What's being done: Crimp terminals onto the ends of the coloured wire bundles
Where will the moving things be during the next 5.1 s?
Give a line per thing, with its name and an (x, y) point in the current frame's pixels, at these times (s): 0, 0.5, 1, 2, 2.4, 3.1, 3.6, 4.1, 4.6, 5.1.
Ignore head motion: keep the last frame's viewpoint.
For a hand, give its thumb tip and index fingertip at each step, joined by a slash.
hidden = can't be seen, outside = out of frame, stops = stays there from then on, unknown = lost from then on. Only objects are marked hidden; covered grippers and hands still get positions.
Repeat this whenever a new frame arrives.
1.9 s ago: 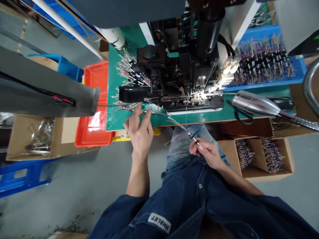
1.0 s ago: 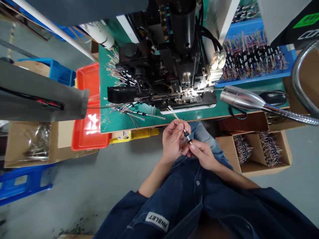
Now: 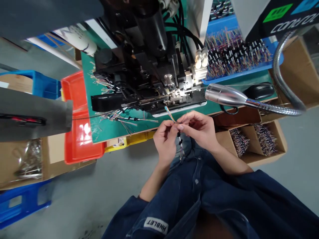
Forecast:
coloured wire bundle with black sleeve: (179, 135) (172, 129) (188, 135) (182, 137) (186, 135) (177, 129) (173, 116) stops
left hand: (176, 123)/(176, 128) (170, 121)/(171, 128) (190, 129)/(187, 129) (184, 128)/(181, 131) (188, 134)/(185, 137) (181, 121)/(178, 123) (173, 114)/(172, 116) (172, 111)/(171, 113) stops
right hand: (176, 128)/(179, 123) (175, 136)/(177, 138) (186, 126)/(189, 127) (186, 122)/(183, 118) (184, 121)/(187, 125) (180, 113)/(174, 111) (175, 101)/(171, 110) (175, 98)/(172, 109) (173, 102)/(171, 110) (175, 99)/(172, 109)

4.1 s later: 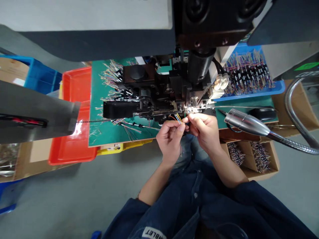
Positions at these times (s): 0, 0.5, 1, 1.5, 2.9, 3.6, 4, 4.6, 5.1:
right hand: (188, 113)/(182, 122) (186, 117)/(182, 124) (187, 114)/(182, 123) (182, 121)/(179, 123) (187, 115)/(183, 125) (184, 118)/(181, 125) (187, 114)/(183, 125) (183, 118)/(181, 124) (187, 114)/(182, 123)

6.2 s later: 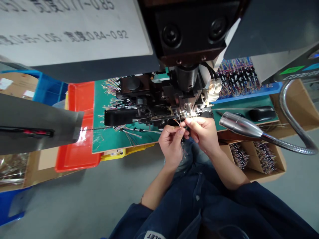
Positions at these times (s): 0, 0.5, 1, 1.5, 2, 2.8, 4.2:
right hand: (184, 118)/(180, 127) (180, 123)/(179, 129) (184, 118)/(180, 128) (181, 123)/(180, 131) (184, 117)/(180, 128) (181, 122)/(179, 129) (197, 129)/(191, 133)

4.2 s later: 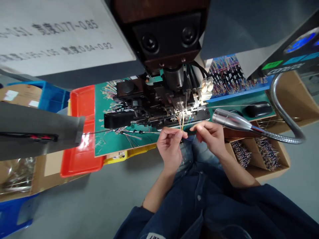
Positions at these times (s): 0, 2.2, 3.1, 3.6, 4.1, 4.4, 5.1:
coloured wire bundle with black sleeve: (139, 131) (131, 137) (193, 175) (190, 162) (197, 162) (197, 160) (201, 160)
left hand: (181, 131)/(178, 134) (157, 203)/(157, 208) (194, 158)/(191, 154) (190, 145)/(187, 147) (184, 137)/(187, 137) (189, 137)/(184, 139) (185, 135)/(182, 141)
right hand: (193, 128)/(188, 132) (150, 135)/(148, 132) (192, 152)/(185, 150) (188, 159)/(191, 156) (194, 160)/(196, 168) (194, 155)/(190, 150) (194, 143)/(198, 156)

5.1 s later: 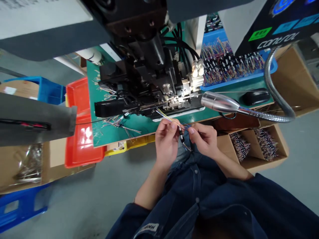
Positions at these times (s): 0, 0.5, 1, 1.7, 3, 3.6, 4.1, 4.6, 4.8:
coloured wire bundle with black sleeve: (181, 136) (187, 136) (185, 136) (182, 137) (178, 131) (173, 126) (173, 124) (173, 122) (173, 122)
left hand: (177, 122)/(175, 128) (188, 130)/(185, 130) (187, 129)/(184, 131) (185, 129)/(183, 132) (179, 123)/(176, 128) (172, 119)/(171, 123) (171, 118)/(171, 122) (170, 116)/(169, 120) (170, 116)/(169, 120)
right hand: (186, 130)/(192, 143) (185, 131)/(189, 130) (187, 126)/(188, 127) (196, 111)/(190, 112) (176, 121)/(171, 117) (171, 116)/(166, 116) (171, 109)/(169, 118) (173, 104)/(173, 116) (173, 104)/(172, 116)

